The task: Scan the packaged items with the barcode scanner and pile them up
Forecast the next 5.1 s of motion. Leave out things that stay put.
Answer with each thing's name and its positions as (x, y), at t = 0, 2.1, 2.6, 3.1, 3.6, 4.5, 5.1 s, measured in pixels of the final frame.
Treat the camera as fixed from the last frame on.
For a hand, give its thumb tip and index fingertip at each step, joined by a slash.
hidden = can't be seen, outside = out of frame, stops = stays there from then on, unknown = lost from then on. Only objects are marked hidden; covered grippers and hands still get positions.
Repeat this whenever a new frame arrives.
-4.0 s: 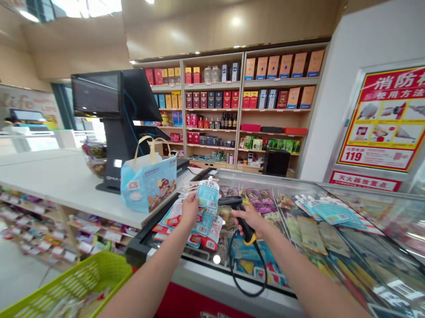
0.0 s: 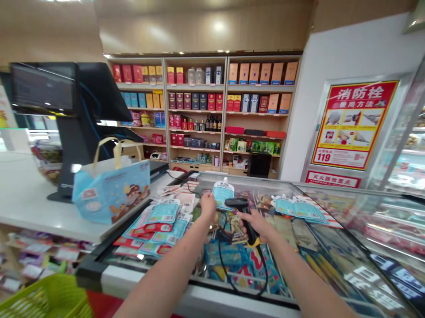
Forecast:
black and yellow barcode scanner: (246, 218) (304, 217) (303, 222) (302, 223) (297, 223) (200, 218) (206, 219)
blue spouted pouch: (288, 207) (284, 202) (273, 189) (273, 190) (270, 193) (170, 200) (167, 203)
right hand: (236, 213)/(242, 221) (293, 210)/(299, 216) (292, 215)/(298, 223) (292, 216)/(298, 226) (287, 216)/(292, 223) (188, 215)/(195, 216) (196, 214)/(202, 217)

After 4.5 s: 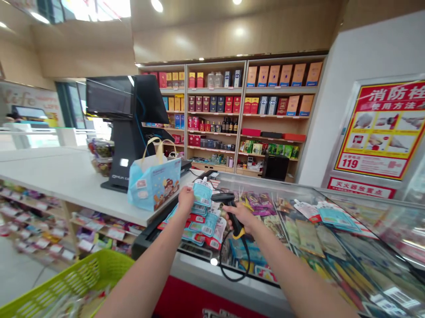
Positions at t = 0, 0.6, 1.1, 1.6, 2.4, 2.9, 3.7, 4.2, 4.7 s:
black and yellow barcode scanner: (232, 211) (236, 212) (312, 219) (341, 221) (334, 223) (332, 228) (331, 229) (301, 221) (243, 209)
red and white spouted pouch: (307, 210) (307, 210) (307, 210) hidden hidden (283, 192) (286, 194) (268, 193) (205, 186)
left hand: (192, 192)/(193, 192) (202, 185)/(203, 183) (286, 205)/(284, 204) unknown
right hand: (221, 208)/(226, 209) (227, 207)/(232, 211) (300, 213)/(306, 218) (329, 211)/(333, 219) (322, 214)/(328, 222) (321, 220)/(323, 224) (318, 222)/(322, 227) (291, 215)/(295, 220) (235, 207)/(237, 208)

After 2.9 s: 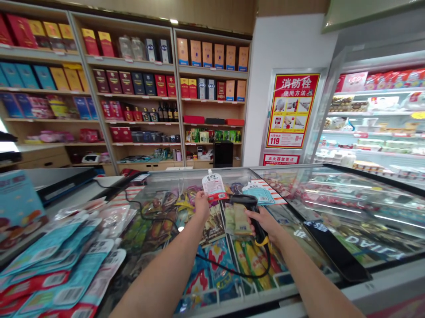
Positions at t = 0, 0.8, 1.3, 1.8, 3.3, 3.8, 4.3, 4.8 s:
black and yellow barcode scanner: (253, 216) (252, 217) (224, 221) (137, 241) (261, 202) (258, 207) (254, 213) (254, 215)
red and white spouted pouch: (214, 187) (216, 188) (192, 196) (83, 216) (62, 230) stops
blue spouted pouch: (258, 194) (258, 194) (258, 194) (258, 194) (247, 194) (235, 196) (218, 188) (219, 187)
left hand: (208, 192)/(206, 193) (210, 193)/(208, 194) (185, 198)/(183, 198) (47, 234)/(51, 230) (247, 195)/(244, 195) (231, 190)/(229, 191) (213, 187)/(211, 190) (213, 189)/(212, 190)
right hand: (243, 211)/(247, 214) (241, 214)/(246, 217) (212, 218)/(219, 221) (113, 247)/(132, 240) (252, 198)/(256, 203) unknown

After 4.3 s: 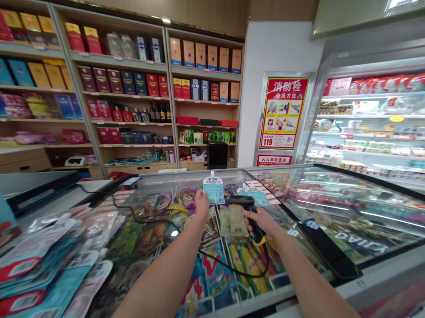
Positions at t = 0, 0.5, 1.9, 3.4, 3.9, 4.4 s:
black and yellow barcode scanner: (250, 215) (249, 217) (156, 259) (264, 203) (258, 208) (252, 220)
blue spouted pouch: (213, 190) (214, 190) (79, 289) (71, 287) stops
blue spouted pouch: (253, 197) (253, 197) (253, 197) hidden (228, 194) (218, 194)
left hand: (207, 189)/(206, 193) (207, 191)/(207, 193) (42, 304)/(72, 286) unknown
right hand: (240, 211)/(246, 214) (239, 214)/(245, 219) (137, 265)/(152, 256) (256, 199)/(259, 202) (250, 203)/(251, 207) (242, 216)/(247, 219)

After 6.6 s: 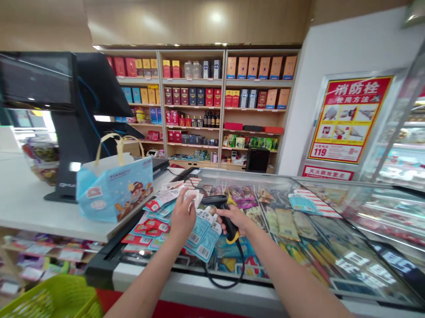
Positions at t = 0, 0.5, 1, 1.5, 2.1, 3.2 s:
black and yellow barcode scanner: (224, 214) (291, 206) (300, 204) (302, 206) (293, 217) (233, 214)
blue spouted pouch: (301, 203) (301, 203) (301, 203) (281, 197) (259, 189) (204, 200)
left hand: (194, 206)/(198, 199) (275, 207)/(272, 200) unknown
right hand: (215, 212)/(219, 213) (282, 201)/(285, 206) (292, 200)/(294, 202) (293, 201)/(294, 203) (283, 211)/(287, 217) (224, 212)/(229, 213)

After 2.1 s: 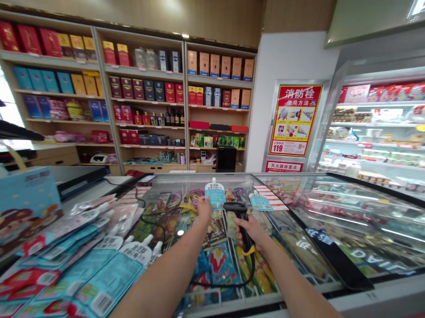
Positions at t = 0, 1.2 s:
black and yellow barcode scanner: (242, 223) (168, 237)
blue spouted pouch: (214, 194) (139, 221)
left hand: (209, 193)/(207, 198) (125, 220)/(122, 224)
right hand: (232, 218)/(237, 223) (153, 237)/(164, 236)

